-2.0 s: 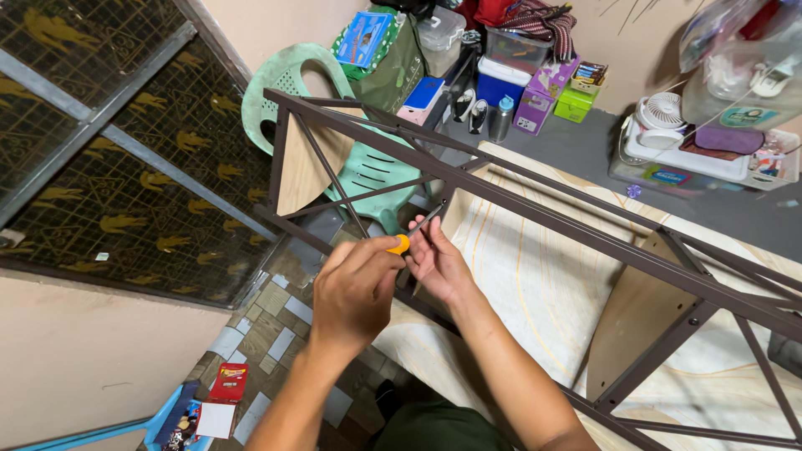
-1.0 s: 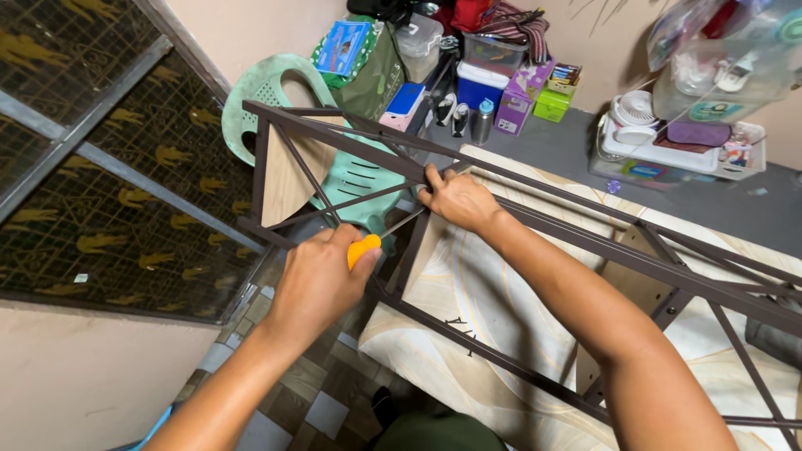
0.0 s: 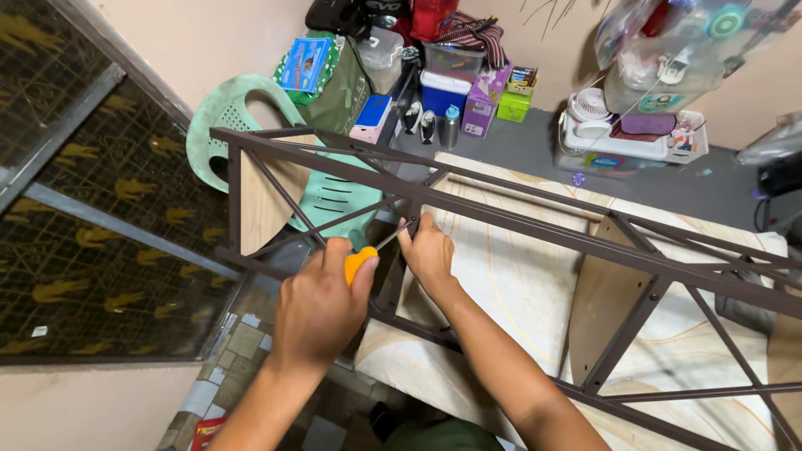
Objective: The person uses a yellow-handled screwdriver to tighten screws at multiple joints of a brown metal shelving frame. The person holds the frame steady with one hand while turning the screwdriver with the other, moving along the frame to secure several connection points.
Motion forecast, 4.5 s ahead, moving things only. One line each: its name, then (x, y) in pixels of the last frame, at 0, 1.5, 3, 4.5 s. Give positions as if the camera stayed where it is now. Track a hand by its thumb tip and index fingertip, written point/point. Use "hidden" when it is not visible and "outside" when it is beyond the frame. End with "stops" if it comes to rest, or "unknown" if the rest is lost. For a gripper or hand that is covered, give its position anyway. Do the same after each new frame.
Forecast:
yellow-handled screwdriver: (370, 253) (373, 244) (413, 97) (412, 88)
left hand: (371, 259)/(347, 250) (360, 251)/(331, 242) (441, 31)/(433, 50) (452, 48)/(421, 18)
right hand: (402, 221)/(420, 227) (391, 223)/(415, 235) (376, 215)/(389, 201) (381, 218)/(399, 205)

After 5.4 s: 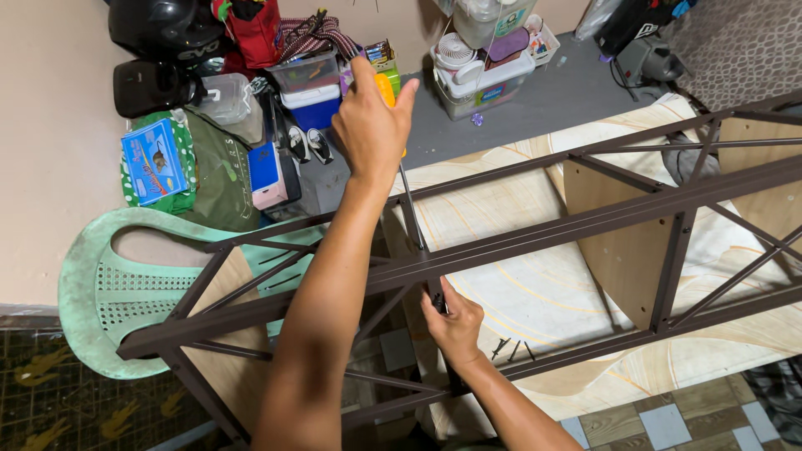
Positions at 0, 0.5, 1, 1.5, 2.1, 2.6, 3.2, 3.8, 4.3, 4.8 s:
yellow-handled screwdriver: (401, 153) (392, 156) (400, 150) (456, 396) (502, 388) (482, 376) (503, 380) (531, 365) (579, 358) (579, 361)
left hand: (414, 85)/(369, 72) (395, 69)/(392, 89) (402, 58)/(393, 75) (451, 432)/(439, 402) (497, 384)/(493, 371) (441, 395)/(427, 384) (496, 391)/(478, 391) (513, 395)/(518, 387) (592, 397)/(581, 374) (588, 376)/(564, 367)
right hand: (425, 294)/(439, 271) (426, 293)/(439, 271) (431, 292)/(444, 270) (429, 294)/(459, 300) (439, 288)/(461, 290) (442, 291)/(463, 288) (443, 293)/(462, 280) (462, 338)/(469, 297) (458, 305)/(463, 258) (460, 307)/(465, 258)

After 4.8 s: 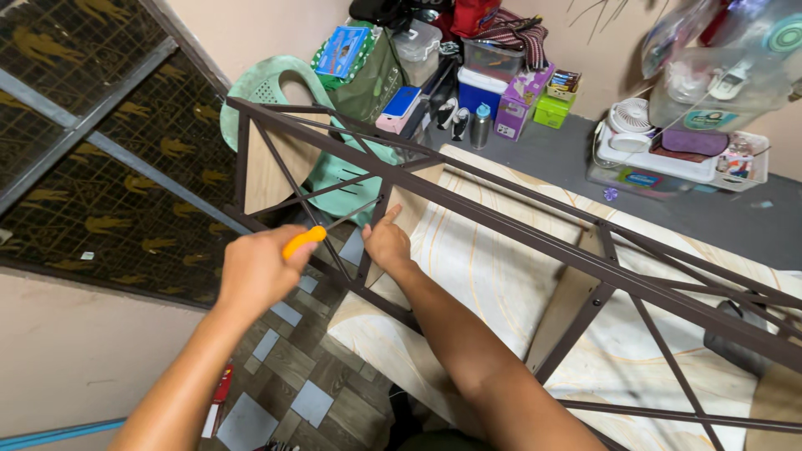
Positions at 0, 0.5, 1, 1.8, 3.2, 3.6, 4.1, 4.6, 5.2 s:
yellow-handled screwdriver: (318, 233) (320, 229) (332, 224) (334, 224) (334, 227) stops
left hand: (313, 243)/(305, 225) (308, 220)/(312, 240) (322, 248)/(322, 226) (324, 253)/(322, 231) (334, 252)/(324, 233) (316, 238)/(313, 245) (320, 242)/(322, 246) (327, 237)/(307, 220) (327, 241)/(308, 217)

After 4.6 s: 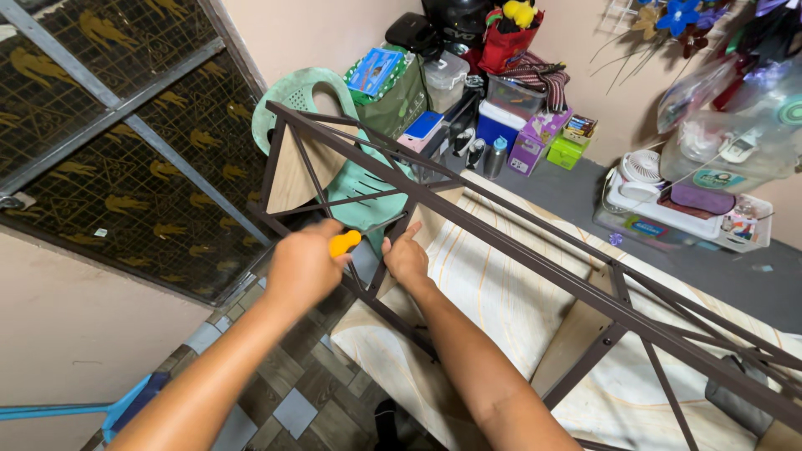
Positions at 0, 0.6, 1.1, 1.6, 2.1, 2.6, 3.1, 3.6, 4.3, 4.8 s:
yellow-handled screwdriver: (353, 237) (353, 236) (362, 229) (362, 233) (357, 232) (357, 233) (362, 233) (362, 235) (329, 266) (338, 369)
left hand: (353, 243)/(335, 224) (350, 247)/(336, 222) (347, 248)/(350, 233) (347, 246)/(348, 238) (353, 246)/(344, 238) (362, 235)/(341, 245) (365, 235)/(348, 248) (359, 250)/(346, 239) (318, 290)/(305, 278) (334, 386)/(336, 379)
right hand: (385, 241)/(423, 224) (385, 241)/(424, 223) (386, 241)/(425, 225) (386, 241)/(425, 224) (387, 241)/(427, 225) (388, 241)/(427, 223) (388, 243)/(428, 225) (389, 243)/(428, 225) (440, 303)/(442, 299) (442, 335)/(442, 329)

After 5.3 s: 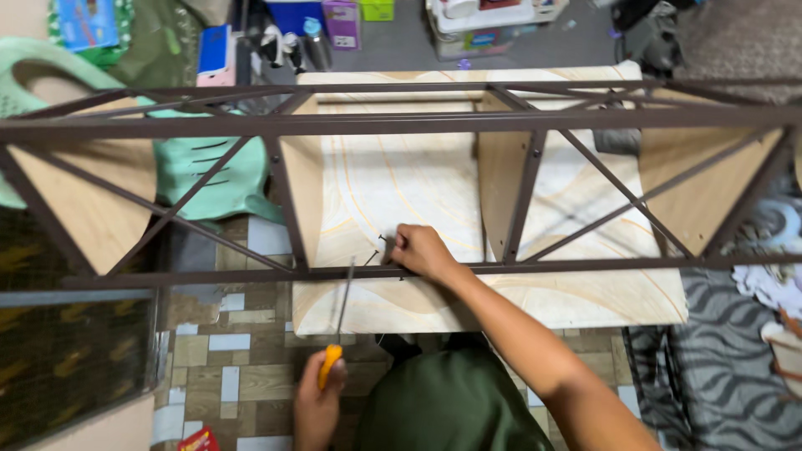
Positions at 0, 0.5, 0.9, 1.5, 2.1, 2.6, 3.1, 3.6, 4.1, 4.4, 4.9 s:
yellow-handled screwdriver: (336, 346) (430, 325) (477, 304) (535, 290) (544, 340) (529, 402) (532, 437) (504, 414) (508, 411) (515, 408) (549, 406)
black screw: (390, 254) (495, 334) (504, 303) (611, 207) (597, 236) (593, 298) (625, 346) (531, 312) (513, 286) (503, 294) (495, 284)
left hand: (340, 364)/(339, 358) (441, 346)/(440, 333) (489, 315)/(479, 305) (534, 301)/(526, 281) (550, 356)/(534, 335) (534, 422)/(518, 400) outside/(535, 437) (513, 429)/(501, 415) (517, 423)/(496, 411) (526, 419)/(501, 405) (558, 438)/(539, 436)
right hand: (394, 252)/(404, 248) (472, 344)/(474, 339) (505, 316)/(493, 308) (613, 210)/(601, 211) (597, 245)/(586, 247) (596, 306)/(584, 303) (624, 358)/(610, 350) (537, 320)/(527, 318) (515, 291)/(508, 294) (506, 291)/(499, 294) (499, 282)/(489, 285)

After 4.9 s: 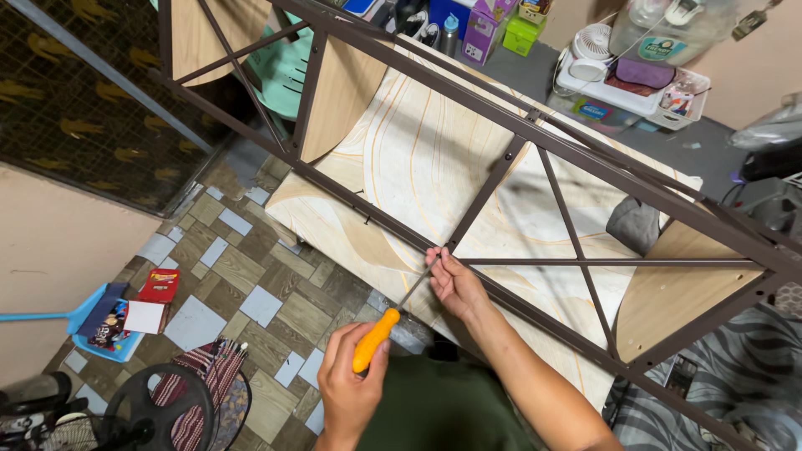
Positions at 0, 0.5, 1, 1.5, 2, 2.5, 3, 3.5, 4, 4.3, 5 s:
yellow-handled screwdriver: (393, 313) (408, 302) (430, 295) (423, 300) (425, 292) (433, 293) (417, 303) (413, 298) (417, 300) (416, 291) (417, 289)
black screw: (442, 252) (444, 250) (447, 249) (449, 252) (447, 253) (449, 251) (447, 252) (447, 250) (458, 247) stops
left hand: (383, 341)/(369, 326) (400, 326)/(386, 310) (418, 330)/(429, 302) (406, 313)/(400, 303) (422, 318)/(394, 302) (423, 326)/(415, 294) (413, 327)/(400, 301) (404, 304)/(401, 310) (409, 306)/(415, 316) (411, 305)/(396, 293) (409, 316)/(405, 292)
right hand: (446, 251)/(437, 250) (449, 249)/(443, 247) (449, 258)/(436, 259) (442, 269)/(434, 261) (438, 265)/(432, 258) (437, 262)/(428, 255) (437, 263)/(427, 258) (438, 261)/(428, 255) (462, 273)/(464, 265) (464, 273)/(478, 265) (461, 283)/(476, 265)

